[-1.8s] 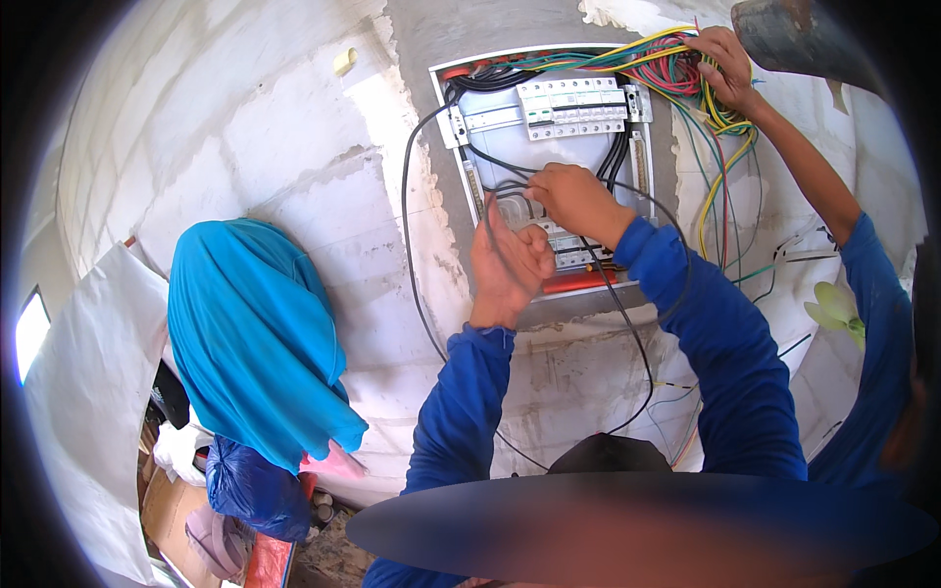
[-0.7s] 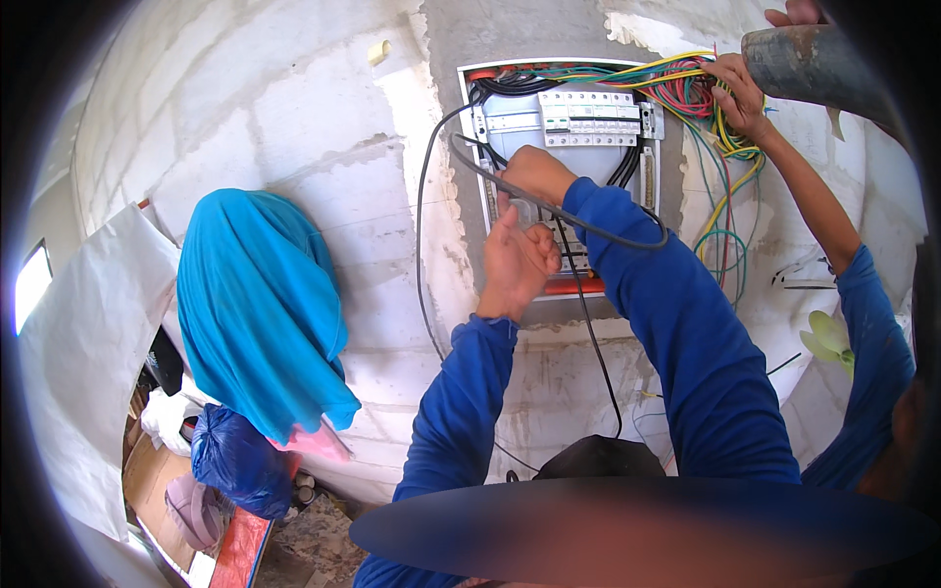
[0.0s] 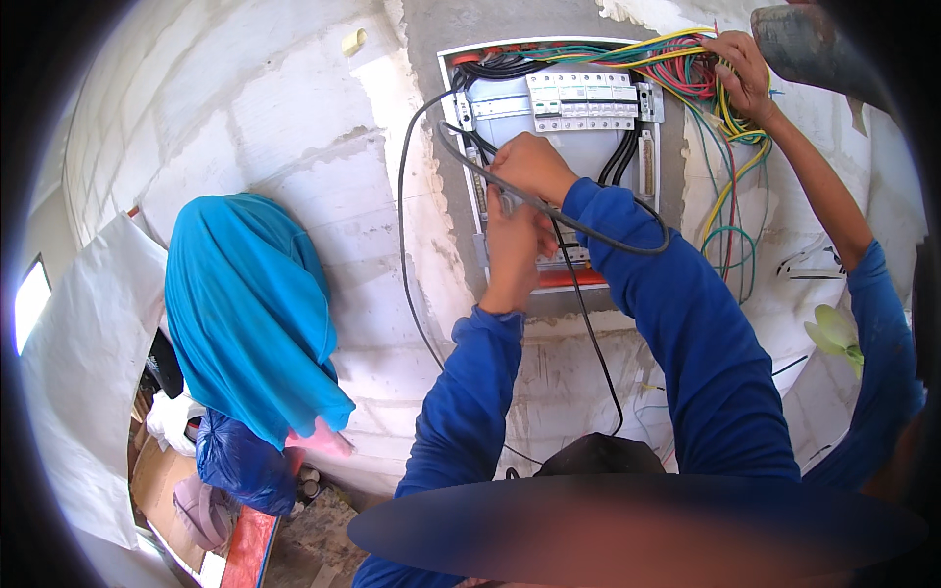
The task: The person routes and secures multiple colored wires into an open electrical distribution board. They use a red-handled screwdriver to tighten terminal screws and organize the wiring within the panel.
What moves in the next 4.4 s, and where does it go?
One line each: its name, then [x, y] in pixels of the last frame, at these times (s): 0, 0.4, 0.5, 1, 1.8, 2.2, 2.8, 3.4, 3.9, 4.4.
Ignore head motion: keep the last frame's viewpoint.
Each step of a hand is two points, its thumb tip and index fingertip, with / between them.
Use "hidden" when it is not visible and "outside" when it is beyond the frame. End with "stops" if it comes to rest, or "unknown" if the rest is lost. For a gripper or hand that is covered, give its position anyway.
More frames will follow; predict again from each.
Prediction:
long black wire: [559, 216] [549, 221] [551, 224] [547, 212] [615, 76] [591, 104] [518, 166] [552, 202] [557, 135] [555, 140]
left hand: [533, 207]/[495, 183] [528, 199]/[507, 183] [526, 197]/[510, 185] [511, 191]/[504, 186] [516, 201]/[500, 194] [522, 208]/[507, 206] [506, 210]/[494, 205] [505, 209]/[501, 206] [502, 209]/[505, 207] [498, 217]/[502, 215]
right hand: [488, 173]/[503, 177] [499, 171]/[504, 172] [499, 170]/[504, 172] [494, 173]/[497, 172] [447, 99]/[453, 96] [468, 93]/[486, 104] [464, 123]/[462, 113] [471, 131]/[473, 130] [472, 108]/[481, 105] [477, 127]/[482, 124]

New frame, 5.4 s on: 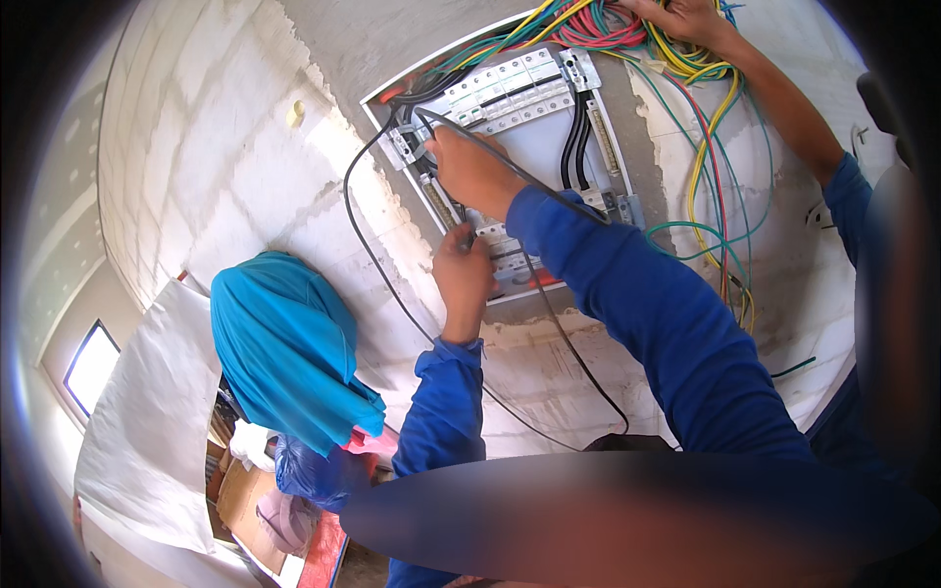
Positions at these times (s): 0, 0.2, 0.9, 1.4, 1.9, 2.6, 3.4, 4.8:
long black wire: [522, 173] [518, 201] [662, 136] [655, 189] [556, 260] [634, 215] [561, 180] [487, 175]
left hand: [482, 241]/[470, 229] [479, 239]/[463, 220] [344, 135]/[341, 126] [383, 92]/[363, 26] [373, 105]/[355, 29] [386, 110]/[356, 31] [393, 117]/[352, 35] [374, 121]/[347, 42]
right hand: [429, 144]/[437, 144] [399, 122]/[403, 116] [572, 408]/[570, 415] [658, 466]/[649, 449] [655, 457]/[655, 452] [699, 266]/[684, 239] [546, 190]/[542, 185] [480, 186]/[480, 185]

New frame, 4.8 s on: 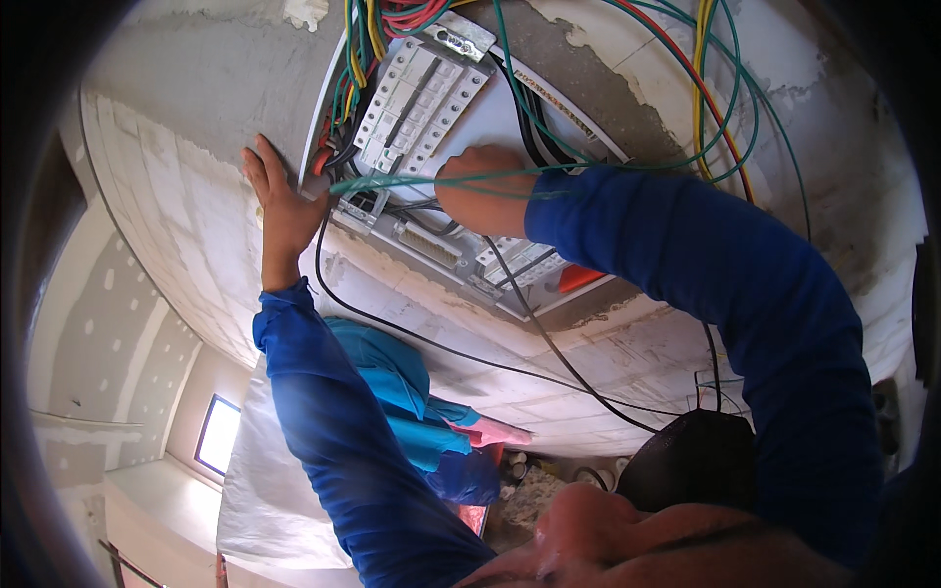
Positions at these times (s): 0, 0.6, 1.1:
long black wire: [470, 184] [453, 191] [450, 199]

